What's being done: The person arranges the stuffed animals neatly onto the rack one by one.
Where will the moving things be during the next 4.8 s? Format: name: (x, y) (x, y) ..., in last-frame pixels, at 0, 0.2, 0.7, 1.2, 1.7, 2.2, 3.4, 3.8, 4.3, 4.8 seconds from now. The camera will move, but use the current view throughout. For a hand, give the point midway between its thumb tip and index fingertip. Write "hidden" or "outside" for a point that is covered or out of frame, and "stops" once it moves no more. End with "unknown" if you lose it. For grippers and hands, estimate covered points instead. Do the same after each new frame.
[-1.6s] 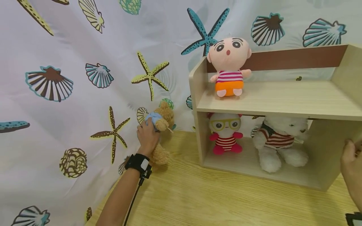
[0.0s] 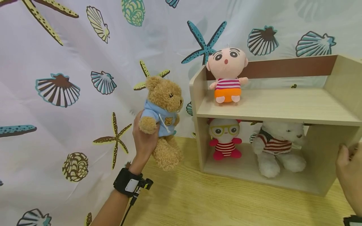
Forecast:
brown teddy bear in blue hoodie: (162, 121) (162, 119) (162, 117) (165, 115) (173, 113) (186, 109) (233, 91) (243, 86) (261, 80) (277, 70)
left hand: (155, 116) (155, 115) (152, 113) (156, 112) (164, 113) (176, 111) (215, 91) (222, 82) (240, 80) (254, 73)

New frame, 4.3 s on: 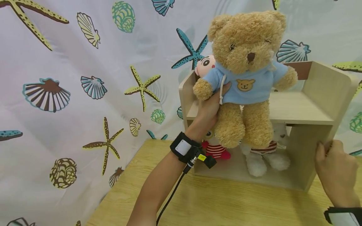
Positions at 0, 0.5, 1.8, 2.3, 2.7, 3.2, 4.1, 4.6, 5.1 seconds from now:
brown teddy bear in blue hoodie: (245, 82) (259, 73) (282, 63) (285, 61) (288, 60) (290, 61) (287, 63) stops
left hand: (226, 82) (239, 76) (259, 66) (263, 65) (266, 64) (268, 65) (264, 75) (257, 83) (250, 88)

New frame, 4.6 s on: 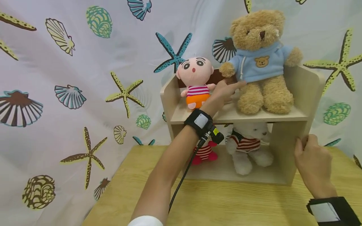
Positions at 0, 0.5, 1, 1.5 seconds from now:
left hand: (237, 82) (230, 87) (226, 94) (212, 120)

